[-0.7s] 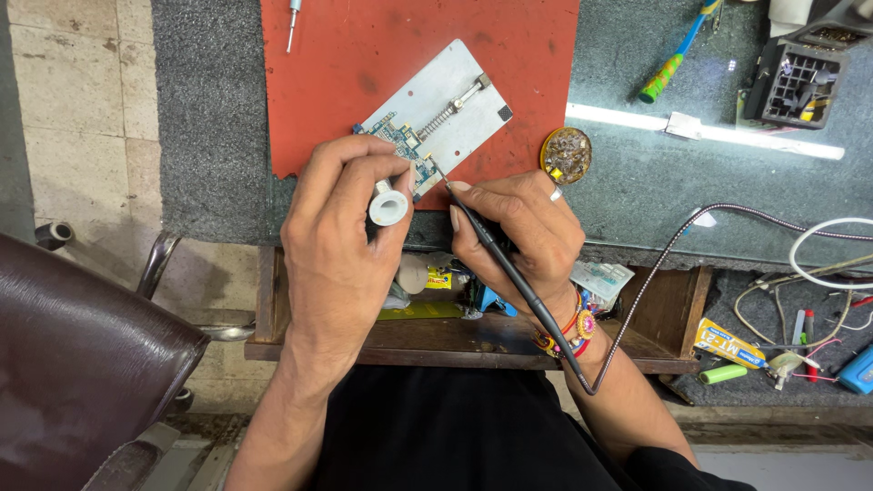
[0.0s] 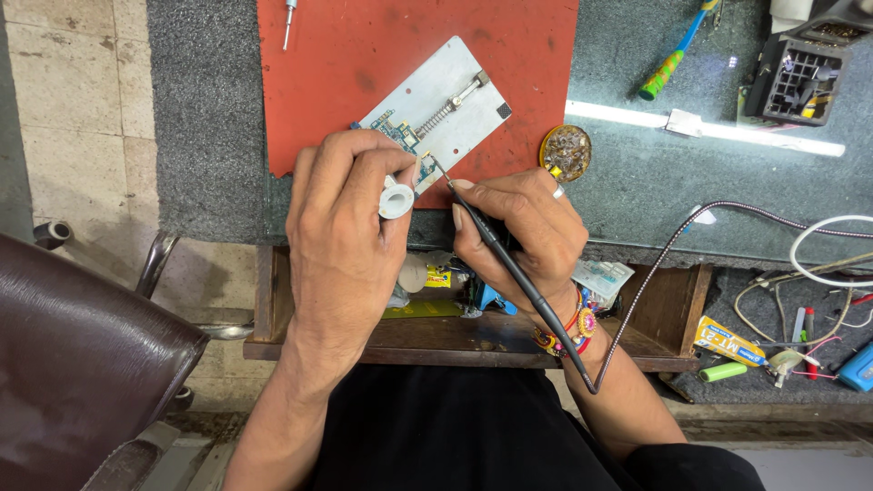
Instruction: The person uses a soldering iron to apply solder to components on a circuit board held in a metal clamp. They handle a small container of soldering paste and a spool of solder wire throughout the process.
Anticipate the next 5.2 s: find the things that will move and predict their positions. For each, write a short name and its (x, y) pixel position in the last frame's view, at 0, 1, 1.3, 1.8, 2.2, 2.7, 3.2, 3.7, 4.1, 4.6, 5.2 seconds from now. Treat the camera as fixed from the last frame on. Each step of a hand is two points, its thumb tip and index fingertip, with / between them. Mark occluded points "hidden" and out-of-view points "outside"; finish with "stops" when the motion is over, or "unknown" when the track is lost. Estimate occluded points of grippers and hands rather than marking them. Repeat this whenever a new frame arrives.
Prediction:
white spool of solder wire: (396, 202) (393, 204) (394, 204) (389, 205) (341, 210) (389, 212) (406, 193) (401, 194) stops
left hand: (414, 173)/(405, 161) (414, 176)/(403, 166) (415, 177)/(405, 167) (413, 177)/(400, 166) (382, 191)/(366, 166) (409, 193)/(397, 165) (422, 182)/(414, 153) stops

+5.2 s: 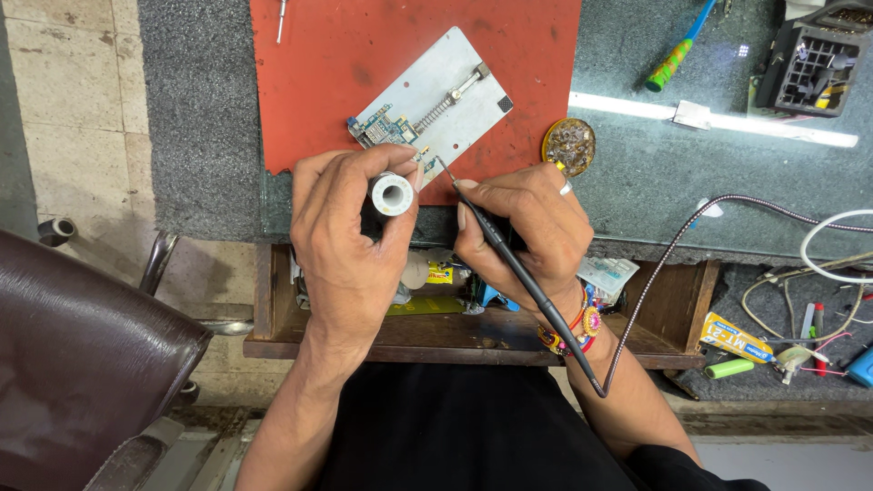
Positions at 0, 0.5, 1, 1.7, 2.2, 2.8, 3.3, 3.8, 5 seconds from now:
black soldering iron: (522, 276) (522, 276) (521, 276) (524, 275) (605, 193) (600, 197) (599, 198) (599, 197) (605, 201)
white spool of solder wire: (393, 195) (393, 195) (391, 197) (392, 196) (389, 196) (390, 197) (390, 198) (370, 203) (366, 206)
left hand: (416, 182)/(404, 155) (416, 182)/(404, 156) (413, 182)/(403, 157) (414, 184)/(404, 156) (411, 187)/(402, 156) (409, 190)/(401, 156) (411, 189)/(402, 159) (401, 187)/(388, 157) (402, 187)/(385, 160)
right hand: (465, 202)/(470, 188) (462, 203)/(468, 191) (461, 203)/(469, 193) (460, 207)/(467, 192) (502, 177)/(494, 159) (485, 176)/(485, 162) (483, 176)/(483, 161) (485, 174)/(486, 161) (491, 174)/(492, 164)

